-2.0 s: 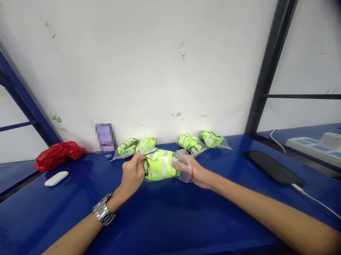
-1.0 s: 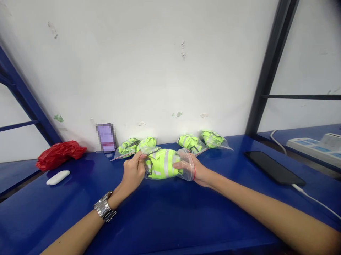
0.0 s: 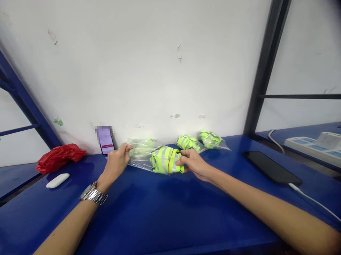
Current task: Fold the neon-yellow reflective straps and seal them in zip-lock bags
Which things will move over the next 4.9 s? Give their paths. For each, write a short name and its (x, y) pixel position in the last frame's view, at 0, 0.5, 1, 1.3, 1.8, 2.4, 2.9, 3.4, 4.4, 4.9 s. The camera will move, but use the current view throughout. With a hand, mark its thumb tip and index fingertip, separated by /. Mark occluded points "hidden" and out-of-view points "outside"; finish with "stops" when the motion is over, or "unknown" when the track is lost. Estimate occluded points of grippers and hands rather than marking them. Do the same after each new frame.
neon-yellow reflective strap harness: (167, 160) (183, 159) (176, 163) (171, 170) (174, 170) (176, 165) (171, 158) (171, 173) (176, 161) (171, 167)
clear zip-lock bag: (150, 156) (132, 146) (154, 140) (153, 137) stops
left hand: (129, 148)/(130, 149) (112, 144)/(112, 149) (139, 136)/(137, 140) (143, 132)/(137, 130) (170, 180)/(172, 168) (168, 176)/(162, 165) (154, 156)/(152, 149) (164, 176)/(168, 166) (153, 170)/(157, 171) (151, 167)/(154, 168)
right hand: (177, 163)/(181, 161) (190, 153)/(195, 154) (187, 160)/(193, 156) (189, 176)/(181, 168) (190, 163)/(189, 167) (182, 147)/(188, 153) (191, 134)/(193, 135) (171, 185)/(168, 162) (197, 133)/(198, 134) (184, 172)/(163, 167)

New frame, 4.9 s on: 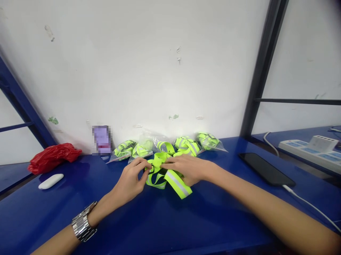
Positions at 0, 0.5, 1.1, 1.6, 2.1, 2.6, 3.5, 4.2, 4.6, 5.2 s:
neon-yellow reflective strap harness: (169, 169) (164, 172) (153, 151) (166, 133) (161, 155) (167, 173) (162, 161) stops
left hand: (149, 169)/(152, 170) (139, 162)/(143, 163) (158, 140)/(162, 124) unknown
right hand: (182, 174)/(161, 169) (165, 167)/(163, 171) (155, 110)/(149, 110) (163, 65)/(157, 61) (172, 160)/(160, 147) (173, 175)/(171, 158) (171, 177)/(167, 170) (174, 185)/(169, 165) (179, 172)/(176, 152) (178, 178)/(174, 155)

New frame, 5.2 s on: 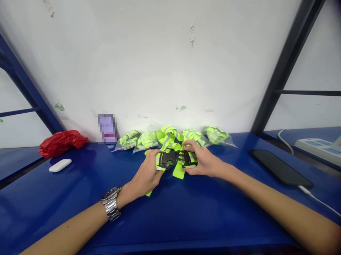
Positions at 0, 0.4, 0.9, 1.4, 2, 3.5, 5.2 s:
left hand: (163, 167)/(163, 152) (165, 167)/(163, 153) (166, 172)/(169, 156) (181, 192)/(187, 187) (168, 162)/(167, 158) (168, 142)/(167, 137) (167, 173)/(179, 158)
right hand: (186, 170)/(182, 147) (186, 171)/(181, 147) (184, 177)/(177, 144) (182, 168)/(179, 143) (183, 165)/(183, 141) (181, 163)/(177, 147) (186, 154)/(184, 155)

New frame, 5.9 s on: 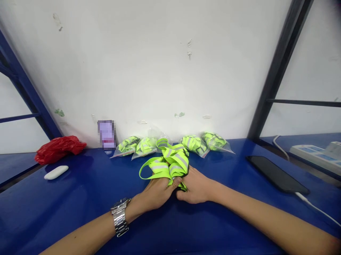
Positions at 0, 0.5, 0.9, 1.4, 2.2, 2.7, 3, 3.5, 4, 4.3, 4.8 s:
neon-yellow reflective strap harness: (169, 164) (170, 164) (170, 164) (166, 158) (175, 161) (176, 158) (176, 157) (175, 161) (172, 166) (172, 164) (175, 162)
left hand: (179, 180)/(179, 176) (182, 182)/(182, 175) (172, 178)/(174, 177) unknown
right hand: (177, 192)/(177, 188) (171, 199)/(169, 187) (175, 192)/(173, 176) (169, 201)/(158, 177) (180, 185)/(182, 179) (181, 183)/(183, 178) (181, 179)/(180, 174) (180, 174)/(186, 180) (178, 170)/(178, 172) (173, 191)/(174, 171) (174, 183)/(178, 171)

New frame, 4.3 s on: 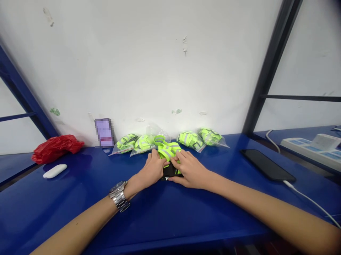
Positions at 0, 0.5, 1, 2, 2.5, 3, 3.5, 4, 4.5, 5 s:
neon-yellow reflective strap harness: (168, 157) (171, 155) (171, 156) (169, 161) (172, 159) (171, 160) (170, 176) (168, 172) (170, 171) (166, 164)
left hand: (167, 162)/(165, 169) (174, 179)/(171, 168) (166, 168)/(169, 166) (163, 160)/(163, 163) (171, 175)/(171, 159) (168, 169)/(168, 162) (166, 168)/(162, 171) (159, 168)/(166, 166) (170, 179)/(172, 164) (169, 164)/(164, 163)
right hand: (170, 181)/(171, 164) (171, 174)/(175, 164) (175, 169)/(176, 164) (174, 180)/(171, 161) (173, 172)/(170, 157) (172, 171)/(168, 158) (170, 167)/(173, 170) (170, 186)/(168, 163) (169, 167)/(176, 172) (171, 160)/(173, 159)

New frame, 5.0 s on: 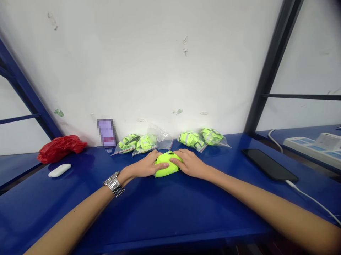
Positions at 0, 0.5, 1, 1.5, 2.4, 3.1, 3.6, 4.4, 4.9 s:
neon-yellow reflective strap harness: (167, 164) (176, 171) (176, 173) (179, 169) (185, 165) (187, 163) (187, 152) (199, 139) (197, 141)
clear zip-lock bag: (159, 138) (159, 138) (159, 138) (159, 138) (159, 138) (159, 138) (159, 138) (167, 168) (166, 167)
left hand: (170, 164)/(166, 163) (174, 174)/(178, 157) (175, 187)/(178, 164) (172, 181)/(176, 164) (179, 178)/(187, 153) (181, 171)/(188, 150) (185, 171)/(182, 139) (181, 189)/(186, 186) (182, 177)/(180, 147)
right hand: (172, 160)/(174, 159) (173, 159)/(185, 168) (173, 158)/(181, 167) (174, 156)/(186, 167) (182, 173)/(178, 165) (181, 171)/(177, 161) (182, 155)/(184, 149) (195, 140)/(198, 136) (194, 142)/(197, 137)

